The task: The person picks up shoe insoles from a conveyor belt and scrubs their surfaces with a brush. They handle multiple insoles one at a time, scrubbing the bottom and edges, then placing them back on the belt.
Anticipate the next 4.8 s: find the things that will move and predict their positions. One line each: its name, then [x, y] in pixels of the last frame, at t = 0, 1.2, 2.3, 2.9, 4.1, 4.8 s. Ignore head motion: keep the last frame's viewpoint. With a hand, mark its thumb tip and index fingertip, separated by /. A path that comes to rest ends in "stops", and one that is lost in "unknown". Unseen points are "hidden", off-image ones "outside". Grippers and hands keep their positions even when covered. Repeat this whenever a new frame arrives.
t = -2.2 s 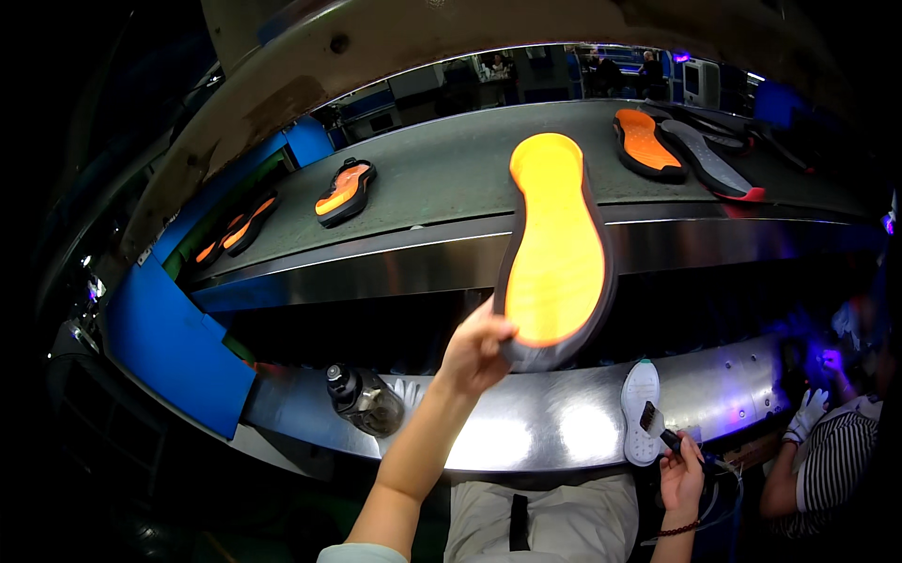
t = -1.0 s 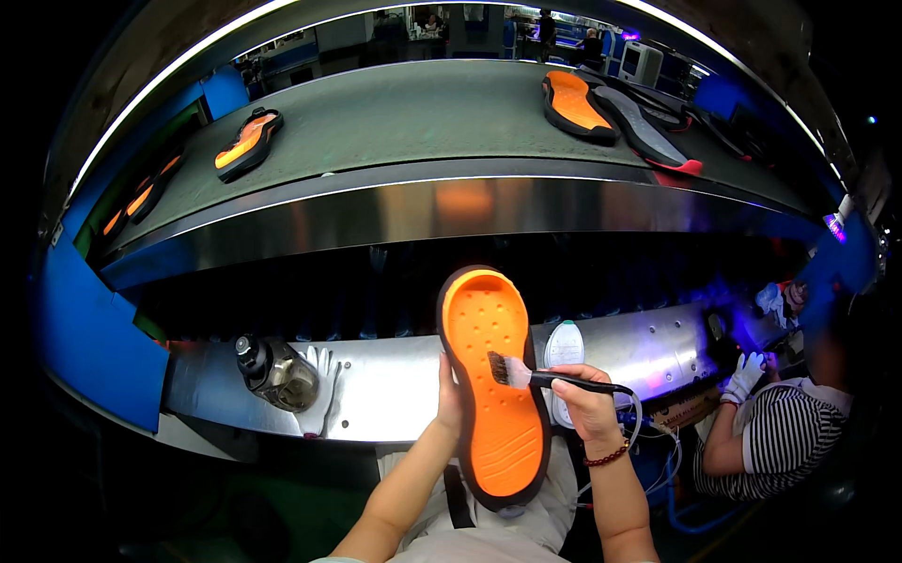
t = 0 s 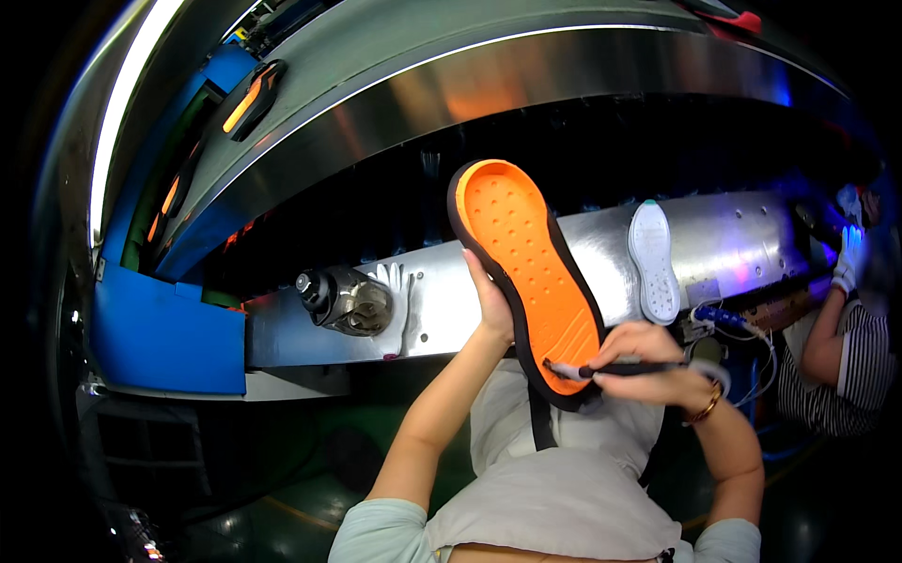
orange and black shoe sole: [533, 281] [503, 254] [497, 135] [551, 140] [600, 317] [551, 276]
black-handled brush with hose: [609, 370] [630, 311] [639, 297] [618, 331] [675, 373] [705, 360]
left hand: [459, 250]/[527, 231] [397, 269]/[440, 199] [364, 230]/[498, 139] [459, 227]/[494, 208] [537, 277]/[565, 296] [438, 225]/[495, 235]
right hand: [602, 377]/[597, 366] [625, 331]/[623, 318] [674, 300]/[650, 276] [630, 351]/[622, 323] [645, 393]/[630, 384] [710, 395]/[709, 365]

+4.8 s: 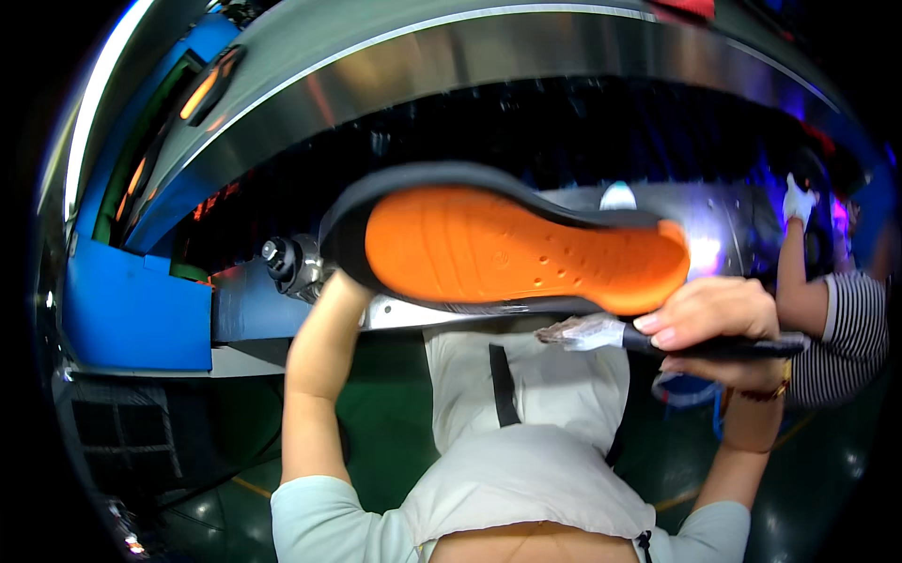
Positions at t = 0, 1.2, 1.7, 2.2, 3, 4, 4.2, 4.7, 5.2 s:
orange and black shoe sole: [507, 251] [515, 261] [546, 275] [532, 271] [519, 244] [514, 245] [502, 240] [472, 214] [471, 208]
black-handled brush with hose: [655, 339] [577, 325] [597, 237] [593, 323] [601, 319] [601, 320] [583, 316] [583, 349] [582, 334]
left hand: [400, 197]/[455, 209] [444, 243]/[511, 235] [462, 249]/[544, 236] [458, 248]/[526, 228] [424, 241]/[496, 203] [361, 242]/[446, 170] [409, 257]/[512, 192] [381, 256]/[477, 165] [383, 237]/[451, 156]
right hand: [660, 373]/[659, 344] [567, 331]/[564, 316] [589, 242]/[585, 222] [592, 338]/[582, 317] [613, 324]/[607, 307] [621, 331]/[613, 311] [591, 327]/[587, 303] [582, 365]/[580, 339] [579, 349]/[575, 326]

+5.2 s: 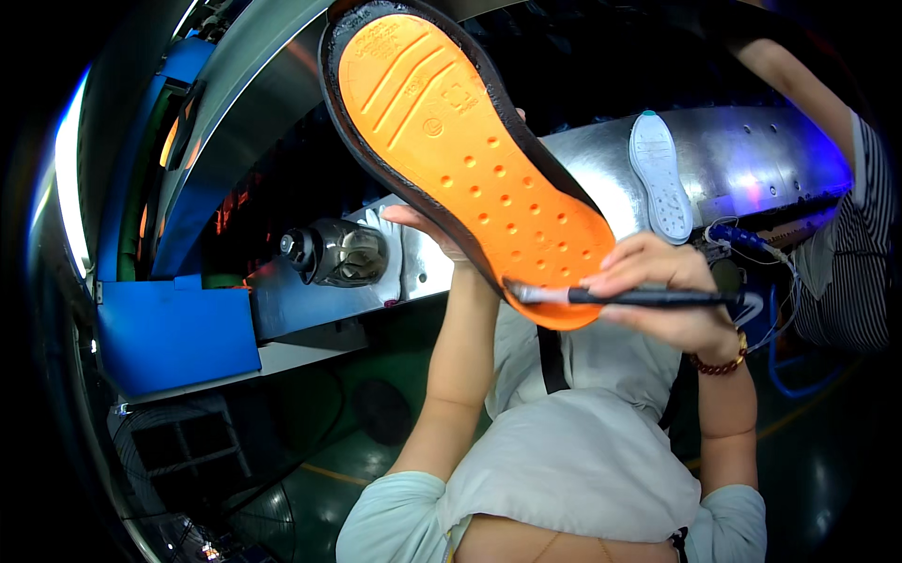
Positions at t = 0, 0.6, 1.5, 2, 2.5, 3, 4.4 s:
orange and black shoe sole: [472, 166] [500, 145] [603, 259] [576, 263] [570, 275] [566, 249] [305, 74]
black-handled brush with hose: [613, 296] [628, 274] [636, 324] [679, 303] [706, 315] [727, 258] [751, 201]
left hand: [379, 219]/[441, 114] [370, 191]/[460, 118] [540, 217]/[572, 241] [473, 224]/[526, 240] [409, 242]/[478, 249] [401, 233]/[474, 235] [210, 210]/[265, 101]
right hand: [612, 313]/[604, 288] [649, 285]/[637, 261] [648, 345]/[631, 340] [680, 321]/[663, 311] [702, 335]/[695, 326] [724, 281]/[714, 258] [774, 207]/[760, 192]

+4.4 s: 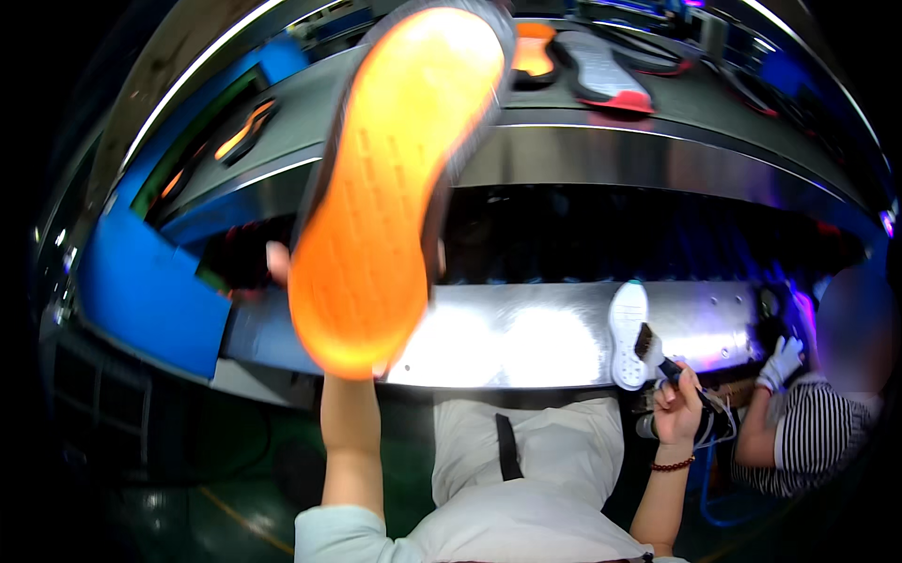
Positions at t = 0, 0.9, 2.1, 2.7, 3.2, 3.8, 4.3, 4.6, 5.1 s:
orange and black shoe sole: [392, 190] [314, 109] stops
orange and black shoe sole: [533, 52] [533, 52] [480, 125] [500, 356] [566, 351] [555, 338] [566, 368] [556, 354] [532, 330]
black-handled brush with hose: [668, 366] [652, 364] [668, 357] [675, 358] [611, 343] [577, 353] [595, 351] [597, 357] [611, 400]
left hand: [284, 251]/[362, 200] [427, 88]/[414, 81] [436, 186]/[457, 162] [443, 333]/[517, 313] [514, 306]/[568, 307] [505, 303]/[557, 297] [495, 317]/[556, 305] [476, 312]/[535, 293] [444, 300]/[496, 265]
right hand: [686, 372]/[677, 361] [663, 370]/[659, 359] [687, 366]/[680, 355] [684, 369]/[685, 353] [620, 351]/[619, 336] [570, 353]/[569, 341] [587, 358]/[580, 342] [592, 369]/[586, 355] [601, 413]/[596, 399]

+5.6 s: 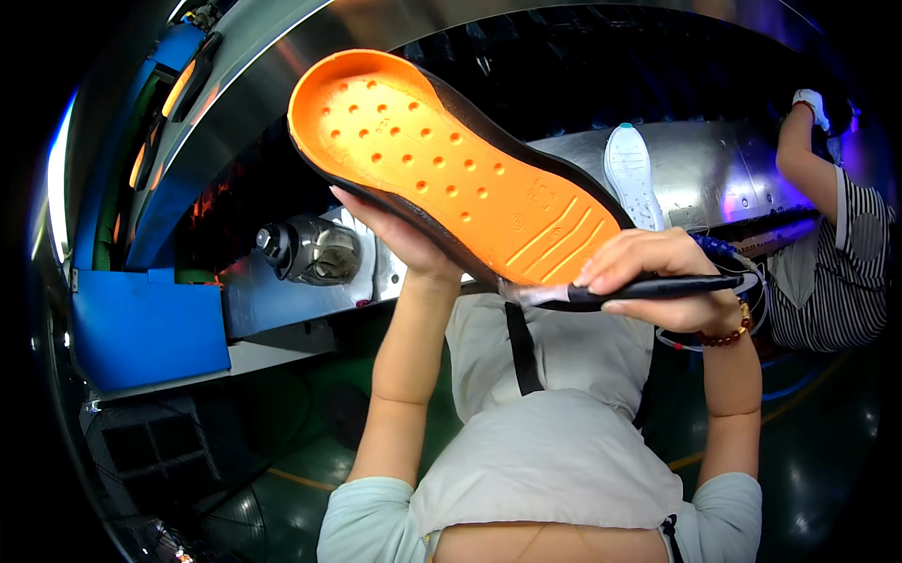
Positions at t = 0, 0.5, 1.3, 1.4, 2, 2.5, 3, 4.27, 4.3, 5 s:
orange and black shoe sole: [458, 180] [445, 170] [478, 84] [475, 91] [484, 80] [518, 76] [583, 216] [541, 196] [541, 195] [535, 187]
black-handled brush with hose: [609, 291] [636, 262] [580, 291] [580, 248] [587, 258] [578, 247] [624, 268] [595, 135] [589, 128] [602, 146]
left hand: [334, 195]/[380, 129] [313, 182]/[363, 116] [396, 198]/[461, 147] [394, 195]/[461, 140] [384, 161]/[447, 120] [353, 152]/[420, 101] [512, 172]/[555, 194] [482, 170]/[558, 171] [481, 169]/[558, 170] [471, 169]/[557, 158]
right hand: [612, 312]/[606, 294] [637, 282]/[629, 259] [595, 314]/[589, 286] [591, 271]/[586, 238] [595, 273]/[579, 251] [589, 280]/[576, 254] [613, 294]/[594, 279] [592, 139]/[586, 127] [591, 130]/[585, 119] [602, 153]/[591, 133]

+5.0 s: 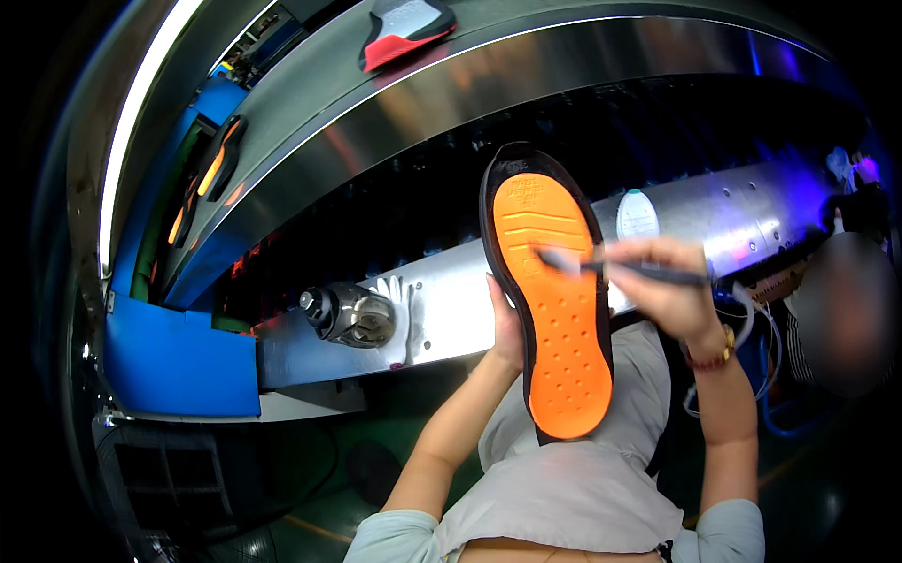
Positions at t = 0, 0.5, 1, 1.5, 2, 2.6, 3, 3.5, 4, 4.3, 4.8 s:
orange and black shoe sole: [552, 293] [546, 283] [479, 255] [457, 244] [561, 209] [606, 323] [584, 340] [561, 339] [549, 340] [562, 322] [575, 299]
black-handled brush with hose: [613, 266] [597, 297] [609, 319] [637, 359] [616, 365] [663, 371] [668, 359] [682, 366] [697, 336] [643, 352] [630, 300]
left hand: [495, 276]/[575, 263] [469, 279]/[543, 246] [397, 277]/[466, 198] [374, 263]/[428, 195] [460, 282]/[514, 259] [576, 296]/[592, 312] [535, 298]/[557, 316] [483, 316]/[503, 325] [466, 312]/[487, 320] [485, 295]/[507, 303] [503, 303]/[539, 308]
right hand: [612, 274]/[603, 253] [594, 308]/[583, 291] [609, 335]/[602, 310] [649, 379]/[639, 361] [622, 385]/[610, 364] [660, 388]/[645, 383] [669, 375]/[652, 369] [681, 374]/[669, 367] [698, 353]/[686, 344] [648, 376]/[632, 352] [639, 306]/[625, 292]

